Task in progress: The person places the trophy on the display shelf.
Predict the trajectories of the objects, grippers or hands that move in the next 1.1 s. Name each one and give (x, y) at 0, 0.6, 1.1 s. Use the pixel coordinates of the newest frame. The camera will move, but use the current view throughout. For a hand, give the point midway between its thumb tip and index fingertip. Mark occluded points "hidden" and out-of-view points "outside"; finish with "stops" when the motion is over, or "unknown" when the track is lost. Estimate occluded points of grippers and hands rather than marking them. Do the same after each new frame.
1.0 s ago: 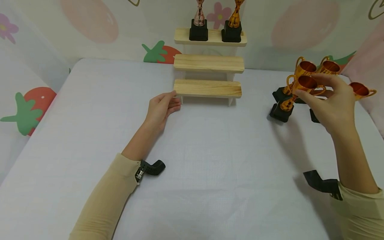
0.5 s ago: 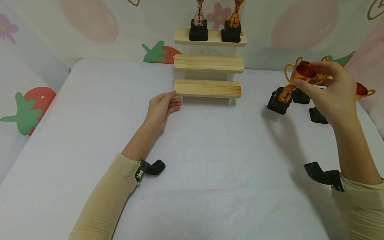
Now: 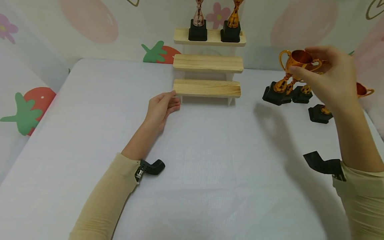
gold trophy with black base: (287, 77) (275, 63) (263, 56)
right hand: (287, 63) (276, 48) (264, 40)

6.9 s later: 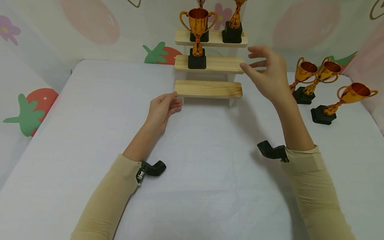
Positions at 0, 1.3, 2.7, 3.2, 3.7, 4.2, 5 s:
gold trophy with black base: (296, 82) (296, 82) (296, 82) (295, 82) (294, 82) (290, 80) (276, 79)

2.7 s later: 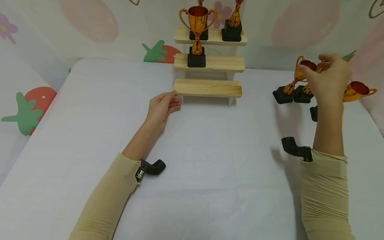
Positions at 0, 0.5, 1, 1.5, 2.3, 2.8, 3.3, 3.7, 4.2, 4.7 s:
gold trophy with black base: (295, 81) (295, 81) (293, 81) (289, 79) (275, 78) (269, 77) (269, 72) (271, 69) (270, 66) (268, 55)
right hand: (300, 63) (296, 66) (293, 66) (289, 66) (274, 66) (268, 65) (268, 61) (270, 57) (271, 53) (268, 40)

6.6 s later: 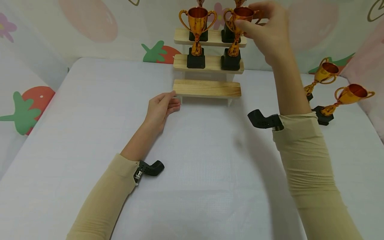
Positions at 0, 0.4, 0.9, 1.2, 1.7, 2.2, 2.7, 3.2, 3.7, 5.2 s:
right hand: (238, 22) (236, 23) (236, 25) (237, 25) (243, 30) (253, 44) (264, 55) (283, 66) (306, 71) (350, 78)

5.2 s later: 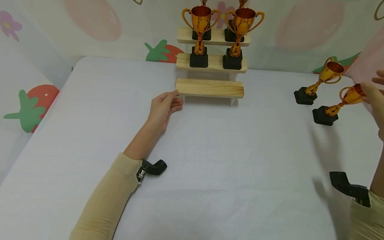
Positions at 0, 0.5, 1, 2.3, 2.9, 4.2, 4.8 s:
gold trophy with black base: (343, 104) (343, 104) (343, 104) (344, 105) (342, 103) (318, 101) (305, 92)

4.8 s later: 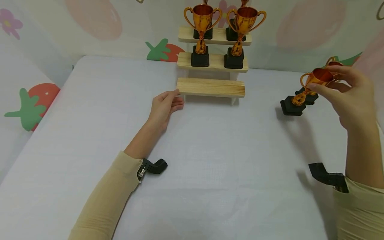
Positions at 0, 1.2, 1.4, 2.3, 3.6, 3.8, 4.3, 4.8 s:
gold trophy with black base: (307, 91) (283, 76) (276, 74) (247, 67) (205, 67) (202, 67) stops
right hand: (303, 80) (280, 65) (272, 63) (245, 55) (203, 53) (200, 53) (198, 54) (197, 54)

